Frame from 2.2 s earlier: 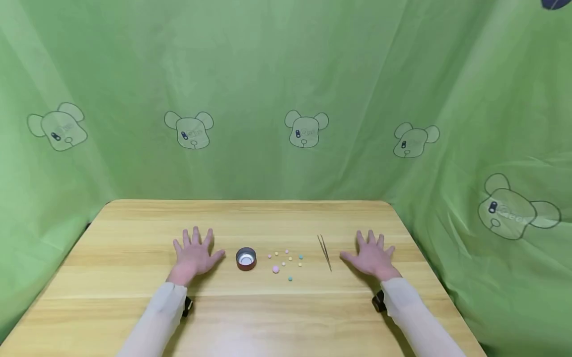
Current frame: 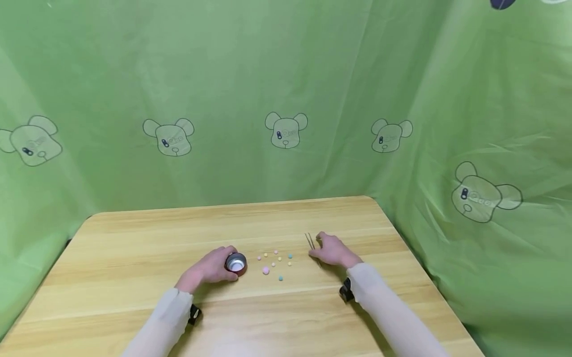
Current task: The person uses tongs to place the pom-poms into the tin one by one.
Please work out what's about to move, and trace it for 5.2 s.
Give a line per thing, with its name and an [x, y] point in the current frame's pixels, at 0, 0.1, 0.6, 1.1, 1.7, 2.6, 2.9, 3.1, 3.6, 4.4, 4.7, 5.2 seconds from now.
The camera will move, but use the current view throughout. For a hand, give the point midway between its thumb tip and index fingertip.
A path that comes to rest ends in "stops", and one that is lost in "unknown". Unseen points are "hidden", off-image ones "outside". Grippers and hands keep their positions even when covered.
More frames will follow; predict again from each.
metal tweezers: [313, 247] [313, 246] [311, 246] [311, 245] [311, 248] [309, 252] [308, 254] [306, 254] [305, 255] [305, 255] [305, 255] [301, 252]
right hand: [326, 243] [325, 243] [321, 243] [321, 243] [322, 246] [316, 251] [316, 253] [314, 253] [314, 255] [315, 255] [314, 255] [310, 252]

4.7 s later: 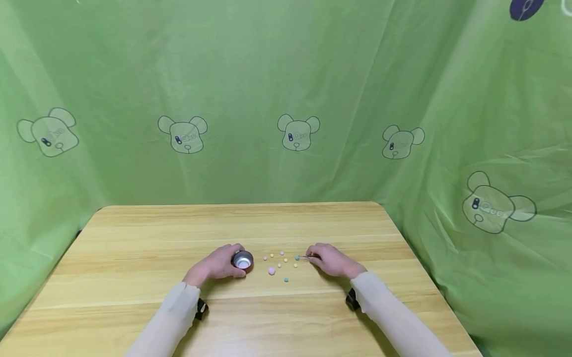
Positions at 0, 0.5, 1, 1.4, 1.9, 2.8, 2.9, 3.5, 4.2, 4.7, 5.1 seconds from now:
metal tweezers: [312, 257] [308, 254] [296, 248] [286, 246] [274, 248] [261, 252] [261, 253] [261, 255] [261, 254] [274, 249] [289, 248]
teal pom-pom: [298, 258] [293, 256] [283, 251] [272, 249] [260, 250] [248, 255] [248, 255] [248, 260] [239, 265] stops
right hand: [321, 257] [317, 254] [308, 250] [297, 248] [284, 248] [273, 253] [273, 253] [273, 254] [274, 253] [287, 250] [301, 249]

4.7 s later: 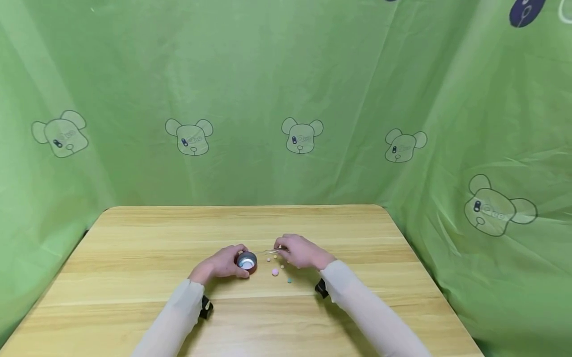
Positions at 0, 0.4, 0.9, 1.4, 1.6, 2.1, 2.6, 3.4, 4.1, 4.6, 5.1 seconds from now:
metal tweezers: [277, 250] [292, 249] [307, 254] [315, 260] [315, 261] [313, 263] [313, 263] [313, 263] [311, 259] [305, 255] [300, 252]
yellow pom-pom: [298, 266] [298, 266] [298, 266] [298, 266] [298, 266] [298, 266] [298, 266] [299, 266] [297, 262] [291, 257] [287, 254]
right hand: [290, 251] [304, 250] [317, 255] [324, 261] [325, 262] [324, 263] [324, 263] [323, 264] [322, 260] [317, 255] [312, 253]

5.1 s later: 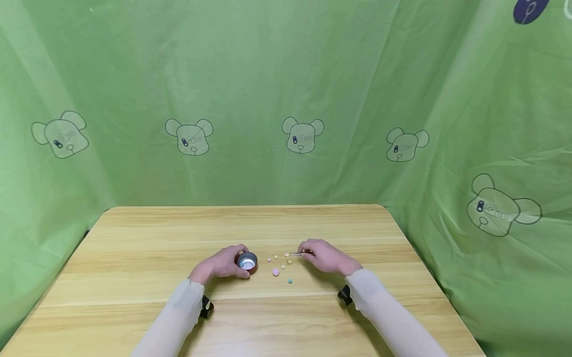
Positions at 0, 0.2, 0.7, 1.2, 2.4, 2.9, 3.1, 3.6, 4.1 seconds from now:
metal tweezers: [301, 252] [298, 252] [289, 251] [280, 252] [267, 256] [266, 256] [266, 256] [268, 255] [282, 256]
yellow pom-pom: [288, 254] [285, 254] [276, 253] [267, 254] [254, 260] [253, 260] [253, 261] hidden hidden
right hand: [313, 253] [311, 253] [302, 252] [293, 253] [280, 256] [279, 256] [279, 256] [281, 256] [295, 257]

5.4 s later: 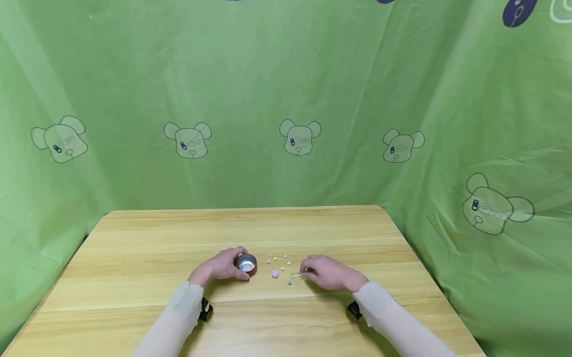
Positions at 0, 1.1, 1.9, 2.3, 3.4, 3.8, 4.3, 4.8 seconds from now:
metal tweezers: [303, 273] [303, 277] [302, 276] [301, 272] [291, 258] [284, 253] [275, 250] [267, 253]
teal pom-pom: [290, 283] [290, 283] [290, 280] [288, 276] [278, 261] [272, 256] [263, 254] [254, 256]
right hand: [316, 273] [315, 277] [314, 276] [313, 272] [303, 257] [297, 253] [288, 250] [279, 254]

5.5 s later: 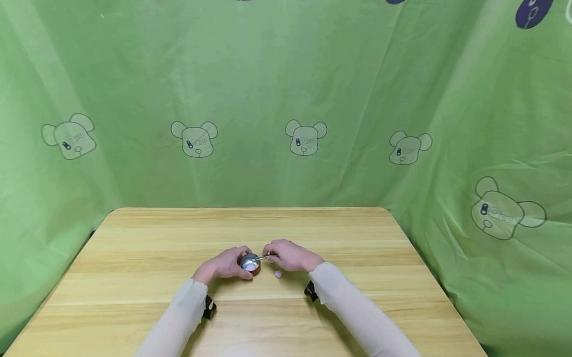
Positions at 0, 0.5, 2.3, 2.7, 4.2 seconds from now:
metal tweezers: [265, 257] [265, 257] [270, 258] [270, 257] [300, 254]
right hand: [279, 257] [279, 257] [283, 258] [283, 257] [313, 255]

